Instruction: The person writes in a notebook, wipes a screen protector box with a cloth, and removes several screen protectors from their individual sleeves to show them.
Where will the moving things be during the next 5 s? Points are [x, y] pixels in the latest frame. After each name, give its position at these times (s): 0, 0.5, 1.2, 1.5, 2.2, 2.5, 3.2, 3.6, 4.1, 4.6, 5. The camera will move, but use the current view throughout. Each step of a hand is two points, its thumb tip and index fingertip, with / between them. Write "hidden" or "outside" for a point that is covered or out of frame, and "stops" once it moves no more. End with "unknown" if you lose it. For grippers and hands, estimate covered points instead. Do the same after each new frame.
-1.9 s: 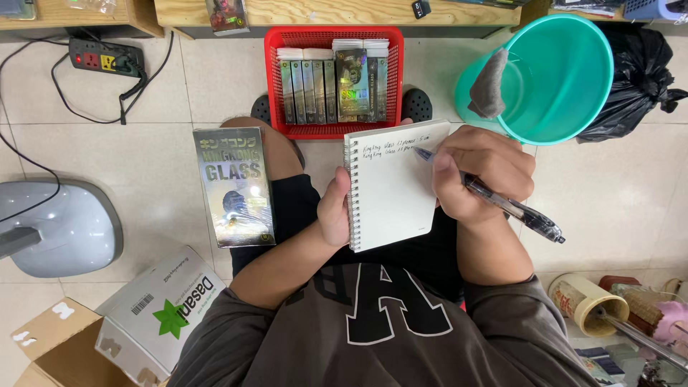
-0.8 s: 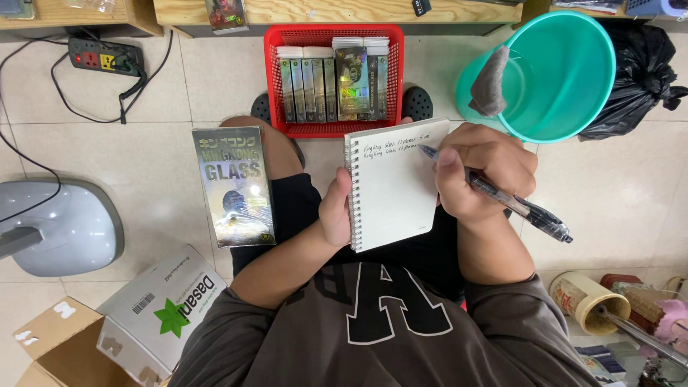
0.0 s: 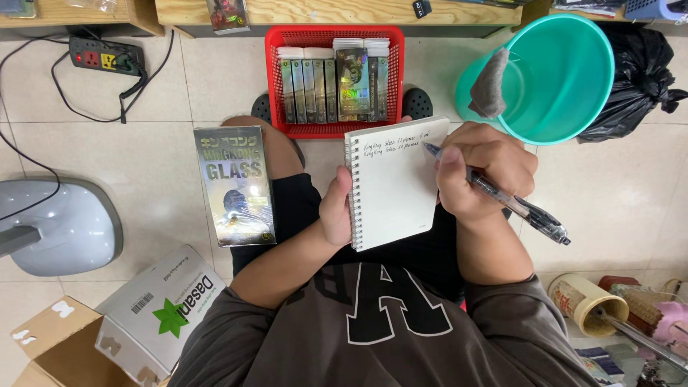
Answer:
white spiral notebook: [396, 183] [392, 183] [375, 186] [369, 184] stops
ballpoint pen: [496, 193] [512, 190] [483, 185] [470, 185] [467, 189] [467, 190] [477, 189] [474, 187] [476, 186] [479, 182] [481, 180]
left hand: [343, 157]/[397, 127] [341, 158]/[397, 125] [332, 189]/[387, 108] [322, 190]/[383, 109] [324, 190]/[389, 115] [324, 189]/[391, 115] [321, 186]/[390, 114] [321, 186]/[389, 113] [322, 186]/[390, 113] [321, 184]/[388, 109] [326, 165]/[376, 107]
right hand: [443, 143]/[457, 170] [462, 143]/[466, 162] [431, 152]/[439, 158] [429, 149]/[433, 159] [425, 148]/[435, 166] [427, 149]/[433, 165] [434, 149]/[439, 164] [431, 146]/[439, 164] [432, 145]/[444, 164] [438, 142]/[444, 160] [427, 136]/[440, 159]

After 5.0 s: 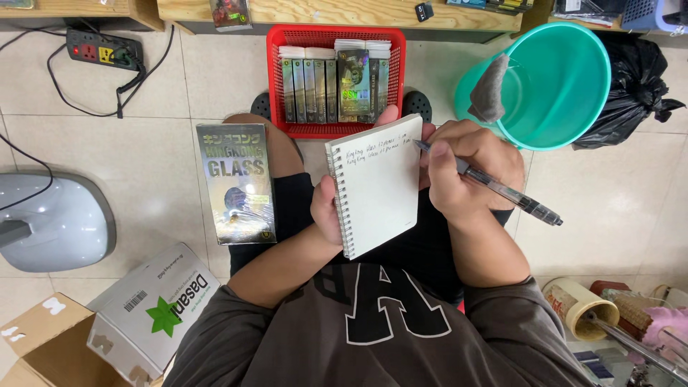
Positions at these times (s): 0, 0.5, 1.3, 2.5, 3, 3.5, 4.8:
white spiral notebook: [375, 185] [371, 170] [480, 1] outside stops
ballpoint pen: [489, 183] [452, 160] [545, 29] hidden outside stops
King Kong Glass screen protector box: [237, 184] [237, 184] [237, 184] [154, 71] hidden hidden hidden
left hand: [333, 165]/[382, 109] [319, 154]/[367, 94] [222, 187]/[171, 150] [143, 87]/[138, 85] outside [176, 11]/outside [283, 4]/[309, 30]
right hand: [435, 138]/[446, 162] [416, 122]/[423, 137] [519, 4]/[506, 16] outside [440, 114]/[437, 102] [433, 106]/[431, 100] [329, 100]/[368, 71]

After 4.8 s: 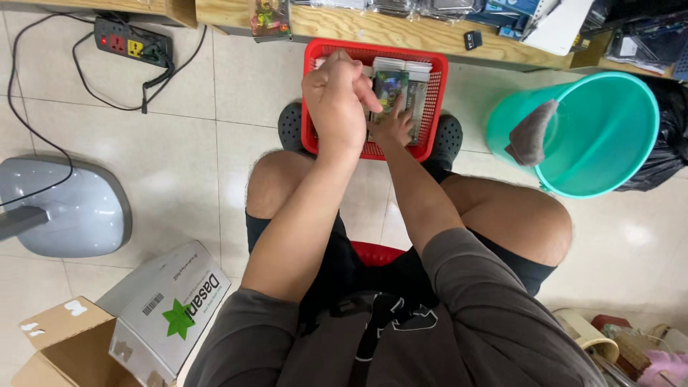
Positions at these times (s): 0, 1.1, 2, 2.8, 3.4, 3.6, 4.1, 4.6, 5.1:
holographic King Kong Glass screen protector box: [388, 100] [435, 97] [465, 117] [440, 89] [424, 76] [416, 86] [420, 89] [423, 101] [401, 100]
gray cleaning cloth: [530, 134] [530, 134] hidden [533, 128] [606, 67] [516, 83] [501, 92] [504, 87] [475, 74]
left hand: [352, 71]/[376, 101] [387, 88]/[399, 43] [424, 107]/[486, 91] [400, 57]/[473, 59] [381, 53]/[426, 26] [374, 55]/[412, 32] [373, 46]/[405, 43] [383, 74]/[402, 78] [348, 73]/[406, 57]
right hand: [361, 121]/[404, 95] [500, 90]/[533, 26] [568, 78]/[570, 8] [508, 157]/[527, 120] [678, 70]/[661, 39] [554, 78]/[540, 51] [498, 87]/[499, 76] [472, 103]/[477, 71] [446, 113]/[451, 75]

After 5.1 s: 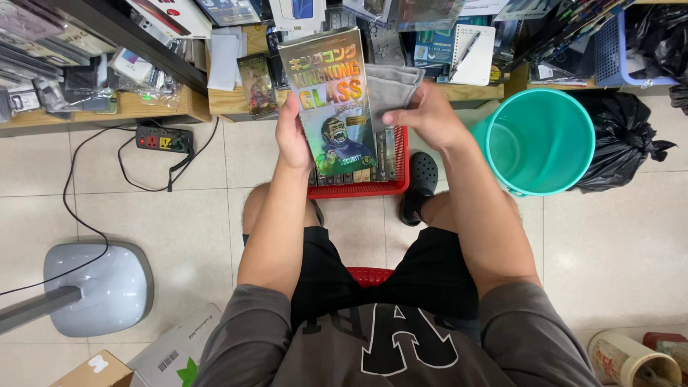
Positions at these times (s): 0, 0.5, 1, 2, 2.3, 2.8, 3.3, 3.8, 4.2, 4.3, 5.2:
holographic King Kong Glass screen protector box: [329, 103] [364, 107] [361, 113] [370, 127] [337, 101] [322, 97] [331, 110] [339, 114] [336, 108] [317, 99] [362, 113]
gray cleaning cloth: [392, 92] [435, 63] [358, 106] [377, 93] [343, 132] [433, 88] [373, 115] [385, 115] [378, 101] [367, 120] [388, 88]
left hand: [291, 91]/[325, 76] [336, 94]/[336, 85] [330, 101]/[361, 89] [349, 107]/[370, 90] [290, 90]/[345, 87] [289, 78]/[288, 51] [294, 81]/[314, 64] [308, 83]/[302, 66] [301, 78]/[326, 71] [269, 74]/[289, 64] [345, 99]/[348, 62]
right hand: [380, 122]/[378, 97] [425, 81]/[430, 73] [339, 144]/[328, 106] [356, 136]/[346, 92] [322, 181]/[312, 145] [478, 70]/[440, 53] [370, 149]/[362, 133] [379, 146]/[372, 110] [377, 127]/[380, 130] [368, 139]/[364, 143] [382, 121]/[373, 91]

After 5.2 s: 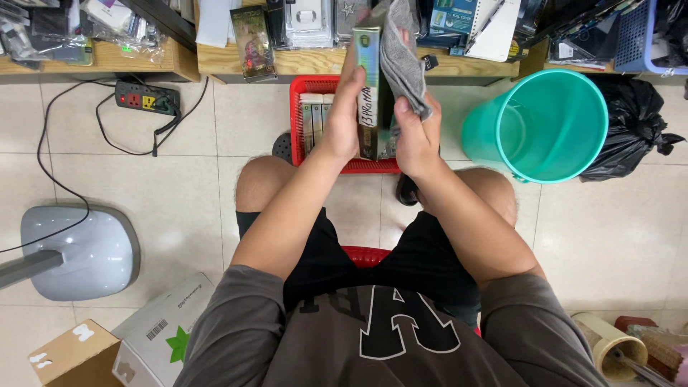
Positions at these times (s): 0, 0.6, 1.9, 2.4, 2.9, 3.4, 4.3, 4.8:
holographic King Kong Glass screen protector box: [376, 88] [323, 53] [315, 48] [346, 57] [339, 64] [365, 98] [352, 83] [305, 46]
gray cleaning cloth: [405, 59] [349, 94] [367, 107] [397, 98] [444, 70] [378, 72] [356, 89] [438, 80]
left hand: [359, 70]/[364, 25] [306, 37]/[282, 5] [283, 24]/[260, 5] [298, 41]/[323, 15] [292, 40]/[342, 14] [342, 67]/[382, 53] [310, 46]/[354, 52] [254, 38]/[291, 19]
right hand: [400, 99]/[391, 63] [352, 122]/[342, 91] [362, 129]/[360, 94] [397, 105]/[396, 92] [477, 71]/[487, 63] [355, 134]/[345, 86] [337, 144]/[330, 105] [476, 87]/[477, 75]

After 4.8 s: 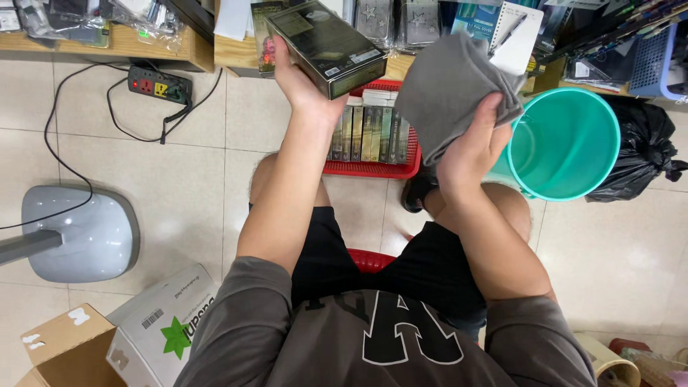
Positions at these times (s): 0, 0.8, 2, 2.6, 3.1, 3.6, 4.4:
holographic King Kong Glass screen protector box: [326, 48] [345, 55] [422, 110] [390, 70] [412, 92] [386, 56] [398, 69]
gray cleaning cloth: [457, 91] [360, 100] [457, 78] [434, 66] [446, 55] [520, 81] [510, 149]
left hand: [277, 37]/[314, 20] [291, 53]/[324, 36] [428, 135]/[430, 69] [395, 92]/[391, 31] [416, 119]/[418, 60] [401, 85]/[364, 22] [413, 98]/[383, 31]
right hand: [496, 102]/[496, 90] [344, 139]/[333, 113] [463, 126]/[460, 83] [430, 103]/[425, 73] [448, 84]/[435, 69] [571, 60]/[553, 49] [536, 139]/[533, 143]

